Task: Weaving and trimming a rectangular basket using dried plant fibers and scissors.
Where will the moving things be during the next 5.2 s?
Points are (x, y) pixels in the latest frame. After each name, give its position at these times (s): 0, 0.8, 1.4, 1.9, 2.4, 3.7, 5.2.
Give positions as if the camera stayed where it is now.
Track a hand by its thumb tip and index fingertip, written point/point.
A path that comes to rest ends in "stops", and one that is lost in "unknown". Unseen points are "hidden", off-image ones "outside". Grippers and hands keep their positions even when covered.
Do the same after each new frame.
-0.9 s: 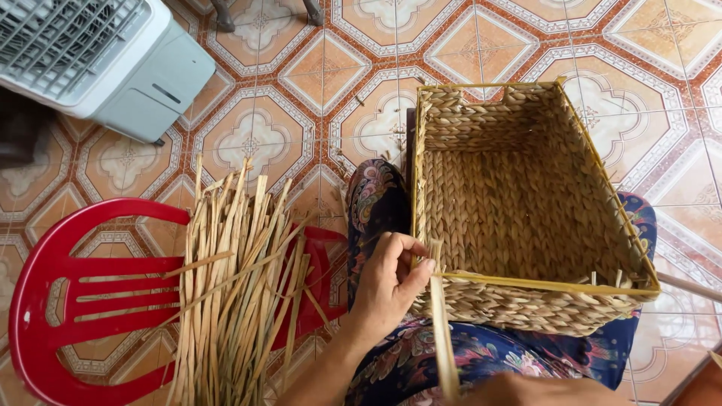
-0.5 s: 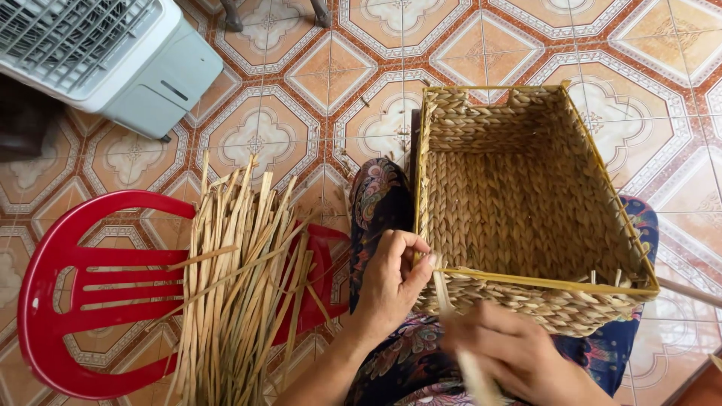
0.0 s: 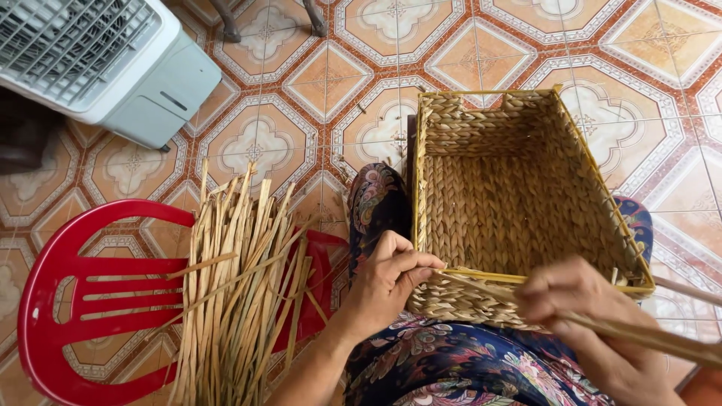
dried plant fiber strip: (536, 307) (469, 196) (457, 213) (440, 198) (450, 207) (450, 223) (454, 331)
left hand: (434, 276)/(443, 269) (442, 276)/(434, 267) (447, 281)/(432, 273) (446, 280)/(426, 260) (448, 280)/(434, 262) (445, 279)/(429, 263) (428, 261)/(423, 264)
right hand: (549, 319)/(526, 309) (491, 161)/(480, 177) (463, 197)/(456, 202) (451, 178)/(451, 199) (453, 221)/(455, 228) (440, 263)/(452, 255) (481, 346)/(461, 328)

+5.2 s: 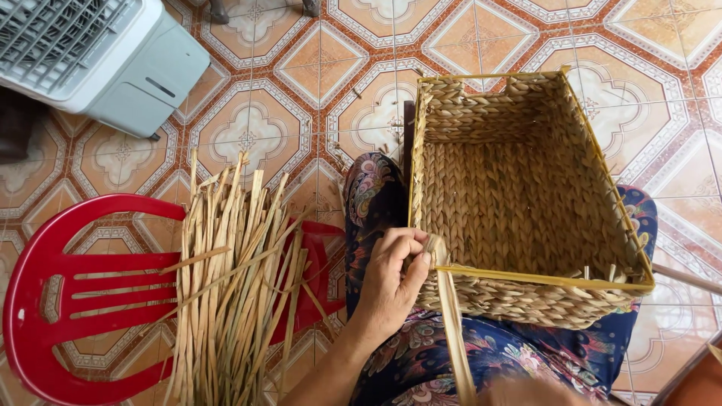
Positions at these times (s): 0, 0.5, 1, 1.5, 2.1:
dried plant fiber strip: (453, 327) (493, 321) (455, 324) (435, 137) (479, 168)
left hand: (426, 254)/(420, 258) (428, 254)/(421, 252) (425, 263)/(437, 253) (429, 267)/(425, 263) (433, 257)/(424, 254)
right hand: (481, 342)/(461, 325) (486, 344)/(477, 324) (475, 365)/(462, 345) (436, 184)/(445, 179) (499, 149)/(488, 126)

